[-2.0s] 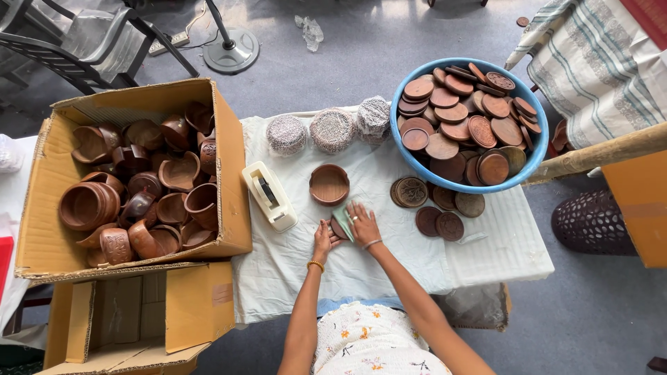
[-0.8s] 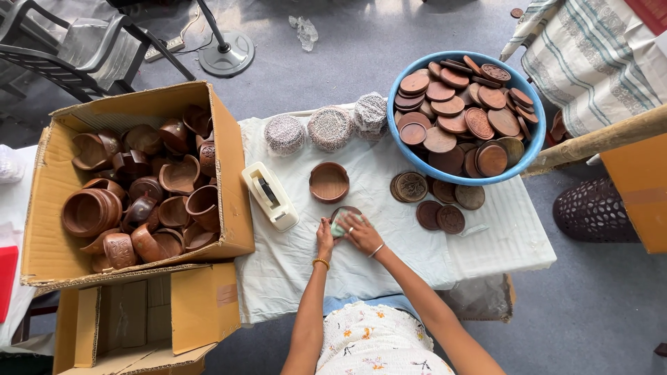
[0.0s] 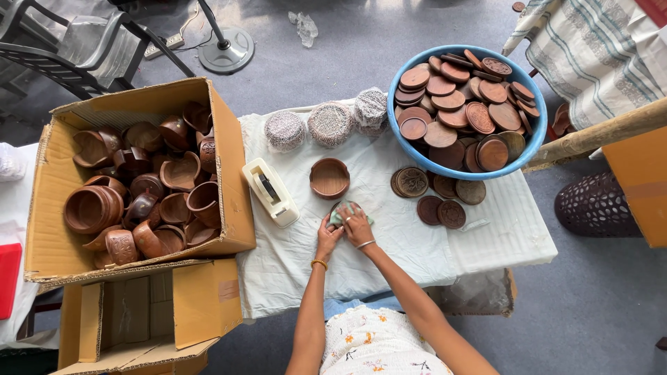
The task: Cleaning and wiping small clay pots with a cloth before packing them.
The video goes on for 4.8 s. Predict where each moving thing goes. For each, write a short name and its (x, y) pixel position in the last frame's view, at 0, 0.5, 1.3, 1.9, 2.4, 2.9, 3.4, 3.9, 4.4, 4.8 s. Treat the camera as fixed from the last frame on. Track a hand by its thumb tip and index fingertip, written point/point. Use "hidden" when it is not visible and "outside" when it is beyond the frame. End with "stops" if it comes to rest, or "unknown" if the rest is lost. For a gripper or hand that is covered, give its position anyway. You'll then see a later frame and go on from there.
left hand: (343, 226)/(334, 210) (345, 226)/(334, 212) (347, 228)/(342, 218) (348, 222)/(345, 226) (347, 228)/(339, 213) (343, 221)/(343, 220) (344, 220)/(343, 225) (345, 220)/(344, 220) (347, 220)/(345, 221) (345, 226)/(349, 216)
right hand: (345, 220)/(342, 205) (344, 216)/(345, 199) (337, 225)/(329, 214) (342, 214)/(341, 204) (358, 202)/(355, 199) (337, 212)/(336, 202) (339, 213)/(337, 200) (337, 210)/(339, 202) (340, 212)/(337, 206) (350, 202)/(348, 201)

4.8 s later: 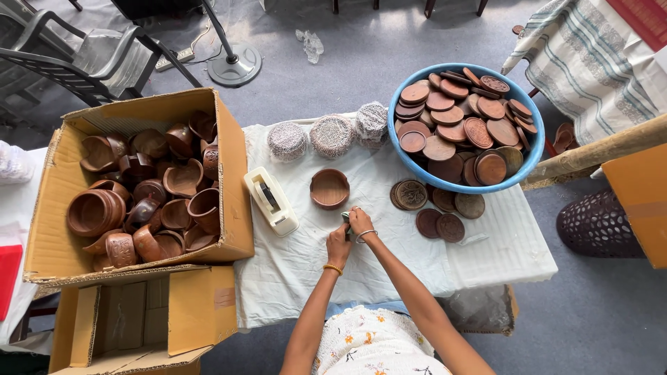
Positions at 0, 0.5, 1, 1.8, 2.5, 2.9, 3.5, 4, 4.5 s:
small pale green cloth: (346, 217) (340, 216) (340, 215) (339, 217) (343, 219) (342, 219) (337, 221) stops
left hand: (346, 233)/(350, 224) (344, 226)/(344, 230) (345, 226)/(342, 222) (343, 229)/(341, 231) (347, 233)/(346, 228) (340, 229)/(341, 233) (346, 236)/(345, 234) (344, 228)/(339, 227) (336, 229)/(335, 232)
right hand: (352, 210)/(349, 210) (338, 223)/(337, 212) (336, 225)/(331, 220) (338, 225)/(331, 216) (345, 204)/(345, 207) (344, 217)/(346, 210) (342, 214)/(335, 216) (329, 225)/(328, 222) (335, 223)/(333, 216)

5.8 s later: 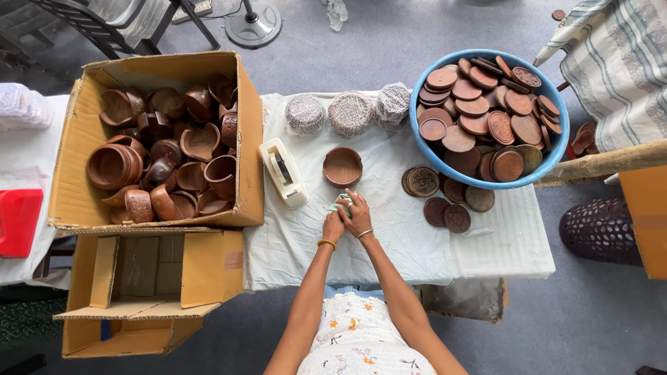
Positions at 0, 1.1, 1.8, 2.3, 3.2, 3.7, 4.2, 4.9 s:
left hand: (345, 212)/(342, 214) (345, 212)/(351, 203) (340, 204)/(341, 205) (341, 214)/(345, 202) (337, 208)/(336, 211) (341, 217)/(335, 206) (340, 212)/(336, 209) (322, 207)/(346, 202)
right hand: (339, 205)/(338, 199) (356, 196)/(352, 191) (340, 204)/(338, 196) (355, 195)/(350, 191) (336, 207)/(332, 196) (346, 202)/(341, 193) (340, 206)/(334, 196) (338, 222)/(336, 202)

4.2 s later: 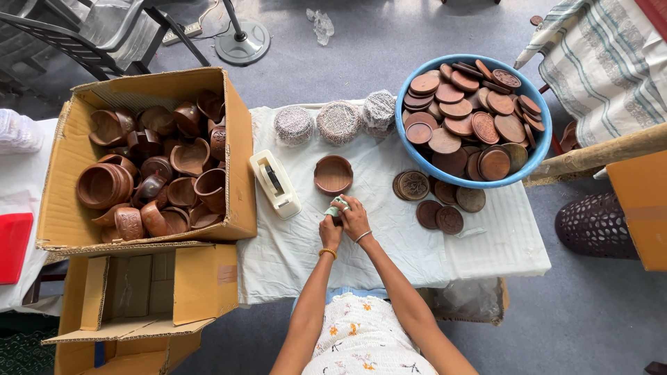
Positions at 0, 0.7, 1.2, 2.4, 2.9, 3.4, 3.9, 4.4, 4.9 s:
round brown coaster disc: (337, 218) (351, 214) (344, 217) (342, 218) (345, 219) (343, 221) (343, 217) (345, 221) (349, 217)
left hand: (341, 218)/(336, 215) (323, 213)/(346, 207) (313, 217)/(346, 214) (320, 213)/(339, 214) (337, 214)/(347, 216) (324, 209)/(349, 222) (326, 213)/(352, 219) (323, 214)/(341, 215) (323, 214)/(345, 215)
right hand: (341, 211)/(334, 201) (339, 227)/(337, 208) (348, 225)/(340, 215) (341, 221)/(339, 203) (348, 220)/(345, 204) (335, 223)/(331, 206) (338, 219)/(337, 202) (347, 221)/(344, 205) (339, 235)/(330, 221)

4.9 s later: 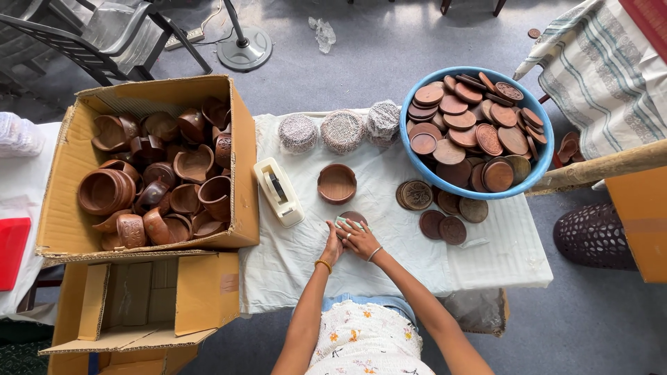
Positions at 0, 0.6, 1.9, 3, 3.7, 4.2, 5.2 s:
small pale green cloth: (343, 222) (340, 223) (341, 222) hidden hidden (361, 227) (357, 215)
left hand: (326, 219)/(348, 221) (324, 219)/(346, 220) (317, 219)/(346, 221) (316, 220)/(341, 217) (319, 219)/(338, 217) (338, 221)/(344, 218) (340, 222)/(340, 216)
right hand: (343, 241)/(334, 226) (339, 240)/(331, 227) (341, 244)/(334, 227) (337, 228)/(337, 209) (335, 228)/(335, 211) (367, 240)/(352, 226) (358, 221)/(354, 209)

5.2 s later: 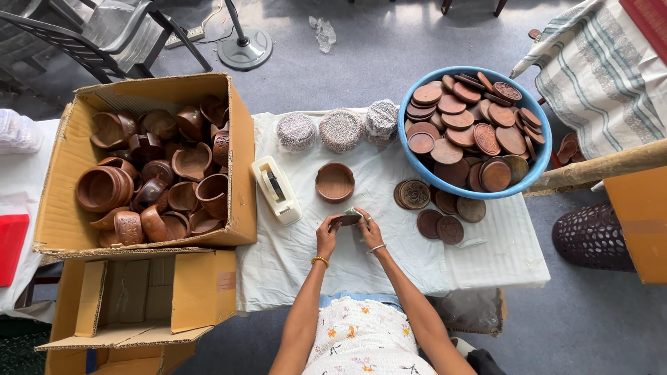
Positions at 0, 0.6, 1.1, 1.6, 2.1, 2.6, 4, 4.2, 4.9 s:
small pale green cloth: (357, 214) (357, 224) (342, 221) (345, 228) (346, 218) stops
left hand: (340, 221)/(340, 214) (337, 218)/(336, 215) (340, 224)/(341, 214) (346, 231)/(339, 214) stops
right hand: (358, 220)/(355, 208) (357, 228)/(355, 221) (343, 235)/(338, 221) (348, 227)/(340, 218) (351, 228)/(341, 215) (354, 223)/(344, 211) (347, 222)/(337, 211) stops

